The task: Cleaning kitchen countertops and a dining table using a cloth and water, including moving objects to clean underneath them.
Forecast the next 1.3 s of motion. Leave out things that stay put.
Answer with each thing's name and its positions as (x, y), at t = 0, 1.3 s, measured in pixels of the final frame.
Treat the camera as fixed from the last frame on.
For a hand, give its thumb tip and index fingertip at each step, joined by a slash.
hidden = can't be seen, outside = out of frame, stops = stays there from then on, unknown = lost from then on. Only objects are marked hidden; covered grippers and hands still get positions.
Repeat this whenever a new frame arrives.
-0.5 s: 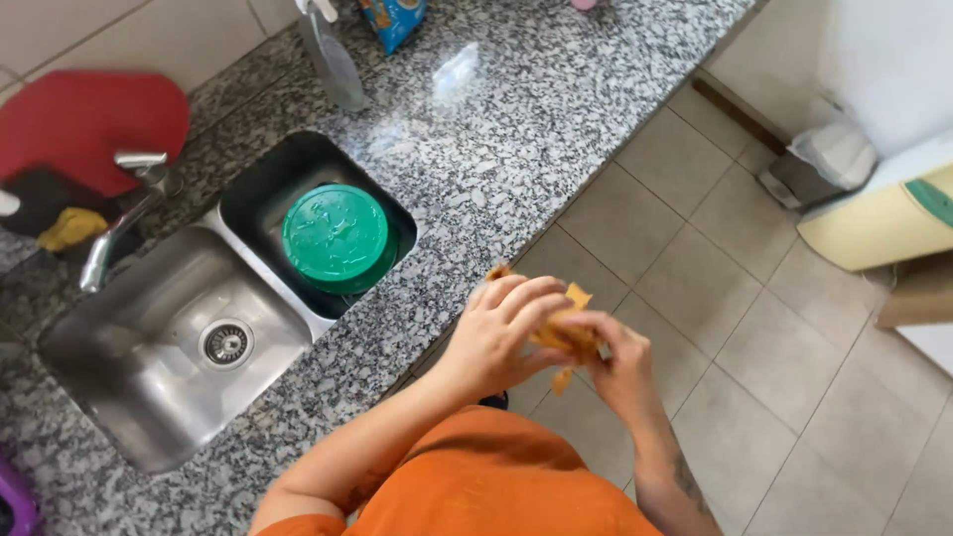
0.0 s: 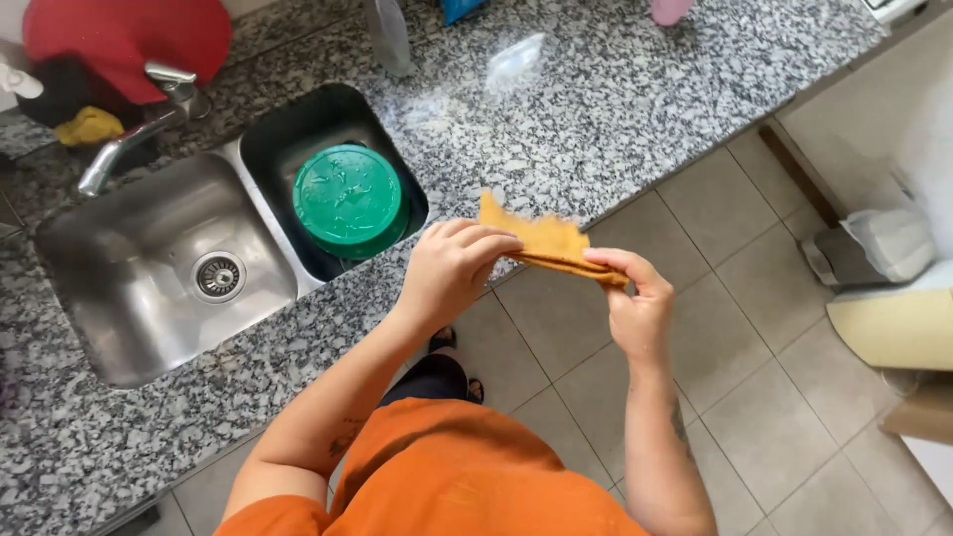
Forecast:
orange cleaning cloth: (548, 244) (553, 0)
left hand: (503, 254)/(518, 246) (445, 184)/(448, 185)
right hand: (597, 273)/(587, 259) outside

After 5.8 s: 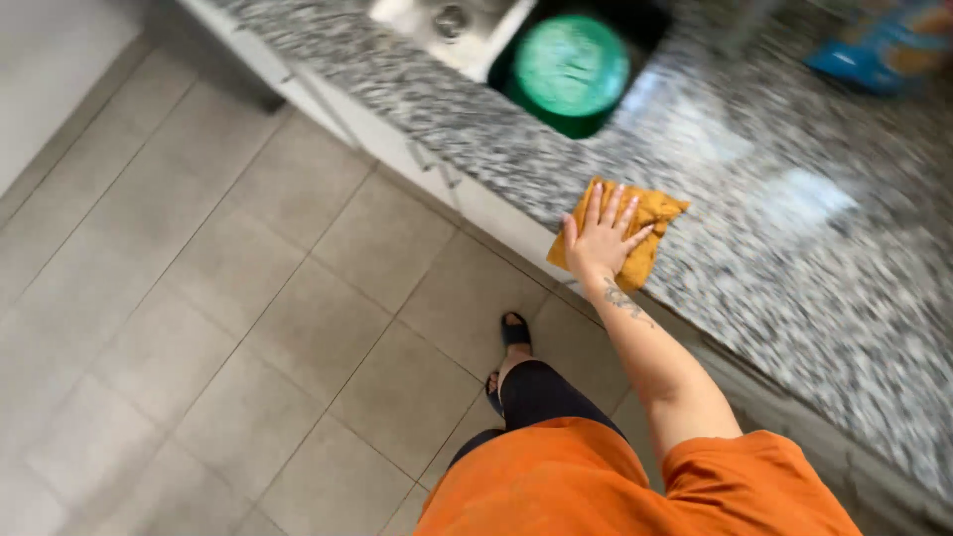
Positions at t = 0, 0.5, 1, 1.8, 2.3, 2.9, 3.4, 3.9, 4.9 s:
orange cleaning cloth: (616, 232) (396, 74) outside outside outside outside outside outside (559, 152)
right hand: (565, 216)/(597, 186) (347, 62)/(375, 31) outside outside outside outside outside outside (565, 116)/(602, 121)

